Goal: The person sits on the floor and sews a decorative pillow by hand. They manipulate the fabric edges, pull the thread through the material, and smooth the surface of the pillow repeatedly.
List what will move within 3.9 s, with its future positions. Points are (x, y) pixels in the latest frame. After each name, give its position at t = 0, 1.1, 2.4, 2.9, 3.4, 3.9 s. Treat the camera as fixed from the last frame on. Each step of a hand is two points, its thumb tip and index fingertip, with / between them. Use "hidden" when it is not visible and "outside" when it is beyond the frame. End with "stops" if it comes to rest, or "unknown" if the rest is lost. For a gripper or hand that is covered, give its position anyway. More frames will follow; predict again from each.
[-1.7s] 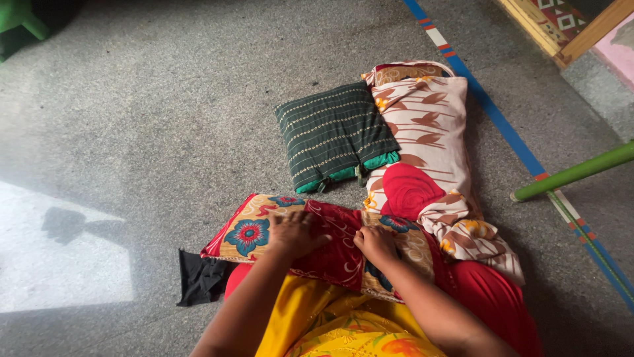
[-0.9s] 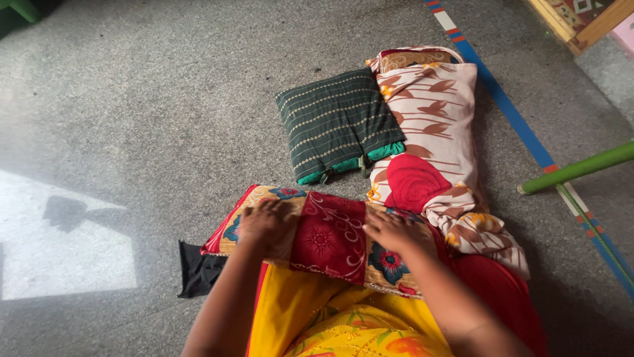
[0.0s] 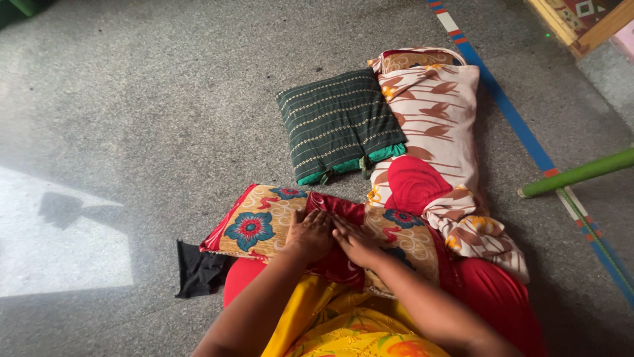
left hand: (334, 230)/(329, 212) (260, 211)/(249, 203) (295, 210)/(293, 200) (265, 213)/(254, 202) (296, 226)/(291, 209) (338, 234)/(334, 216)
right hand: (334, 234)/(334, 215) (384, 222)/(396, 210) (376, 220)/(381, 211) (397, 219)/(401, 210) (369, 228)/(373, 216) (350, 235)/(351, 218)

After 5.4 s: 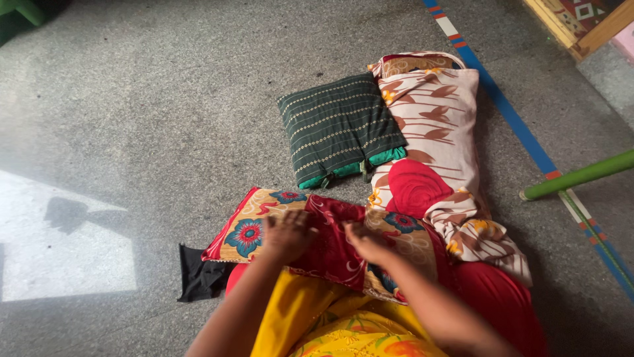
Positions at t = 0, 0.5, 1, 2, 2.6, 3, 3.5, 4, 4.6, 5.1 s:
left hand: (316, 229)/(307, 210) (328, 231)/(322, 216) (277, 215)/(273, 204) (343, 241)/(336, 219) (304, 220)/(298, 206) (257, 216)/(247, 206) (323, 224)/(310, 207) (340, 237)/(334, 220) (270, 221)/(261, 208) (295, 218)/(290, 205)
right hand: (347, 225)/(342, 222) (355, 232)/(359, 218) (387, 224)/(392, 213) (343, 232)/(345, 218) (393, 226)/(402, 213) (408, 225)/(416, 214) (360, 228)/(366, 219) (361, 232)/(360, 218) (405, 225)/(410, 213) (358, 226)/(366, 215)

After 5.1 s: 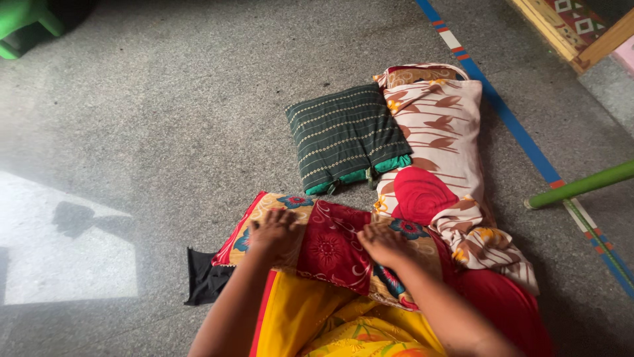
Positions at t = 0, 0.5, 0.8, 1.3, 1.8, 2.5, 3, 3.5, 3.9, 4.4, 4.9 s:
left hand: (298, 224)/(293, 211) (341, 242)/(333, 222) (320, 230)/(312, 213) (262, 226)/(250, 218) (322, 233)/(312, 215) (318, 234)/(314, 218) (264, 224)/(249, 214) (314, 239)/(301, 220) (351, 249)/(342, 225) (299, 227)/(293, 214) (281, 226)/(270, 214)
right hand: (360, 234)/(368, 223) (357, 240)/(361, 225) (374, 235)/(379, 223) (407, 230)/(413, 224) (355, 235)/(362, 225) (379, 236)/(385, 223) (407, 228)/(411, 221) (361, 242)/(363, 230) (358, 243)/(359, 229) (405, 229)/(407, 223) (402, 232)/(409, 225)

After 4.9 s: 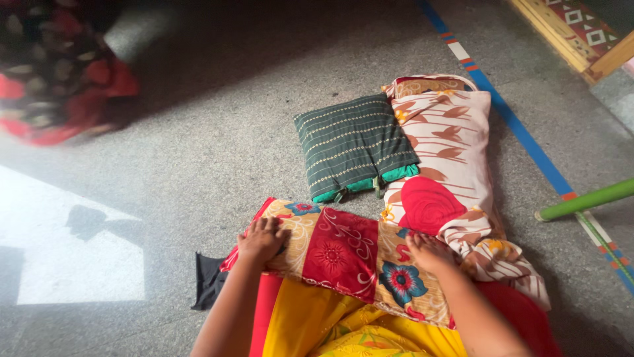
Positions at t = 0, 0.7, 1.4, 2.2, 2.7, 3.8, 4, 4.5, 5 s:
left hand: (287, 230)/(276, 218) (353, 256)/(352, 237) (292, 230)/(286, 217) (336, 239)/(330, 222) (345, 245)/(340, 230) (293, 229)/(285, 216) (318, 224)/(308, 207) (338, 241)/(331, 220) (275, 229)/(264, 213)
right hand: (408, 238)/(415, 232) (360, 248)/(364, 232) (409, 239)/(424, 228) (357, 244)/(364, 232) (360, 247)/(362, 232) (375, 239)/(384, 224) (352, 231)/(359, 217) (358, 236)/(361, 219) (391, 238)/(398, 226)

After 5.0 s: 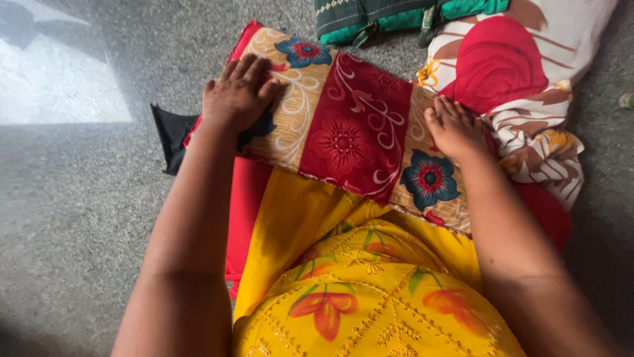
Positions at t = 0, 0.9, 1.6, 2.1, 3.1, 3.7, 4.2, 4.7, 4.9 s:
red and tan floral pillow: (356, 127) (359, 124) (361, 125) (359, 121) (358, 119) (359, 120) (360, 117) (365, 118) (378, 129)
left hand: (279, 83)/(263, 58) (372, 113)/(363, 85) (278, 80)/(266, 59) (293, 92)/(276, 65) (363, 124)/(355, 92) (289, 92)/(277, 68) (271, 88)/(240, 82) (277, 91)/(243, 107) (299, 106)/(258, 116)
right hand: (428, 112)/(439, 96) (397, 106)/(400, 85) (475, 119)/(477, 115) (456, 119)/(464, 110) (386, 138)/(395, 112) (455, 124)/(465, 112) (464, 124)/(486, 127) (469, 116)/(494, 123) (482, 112)/(498, 111)

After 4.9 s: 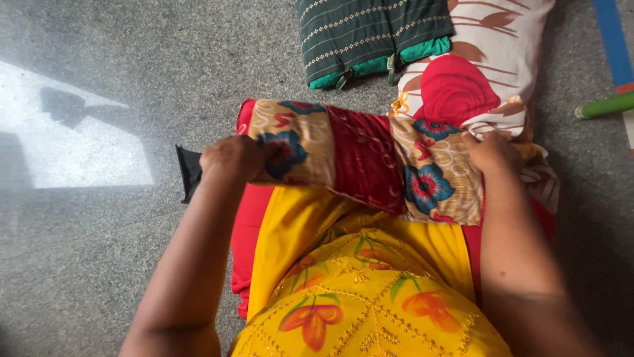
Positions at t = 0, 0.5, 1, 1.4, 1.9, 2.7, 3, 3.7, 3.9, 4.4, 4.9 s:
left hand: (283, 144)/(246, 154) (272, 143)/(242, 158) (353, 144)/(346, 130) (360, 158)/(345, 129) (342, 145)/(325, 119) (328, 136)/(314, 119) (365, 170)/(357, 137) (308, 132)/(313, 116) (303, 124)/(307, 104) (299, 130)/(301, 110) (303, 133)/(305, 120)
right hand: (463, 136)/(479, 134) (467, 138)/(487, 139) (379, 141)/(381, 121) (382, 155)/(384, 137) (428, 140)/(436, 128) (391, 141)/(394, 140) (368, 148)/(360, 140) (421, 140)/(427, 133) (420, 141)/(424, 133) stops

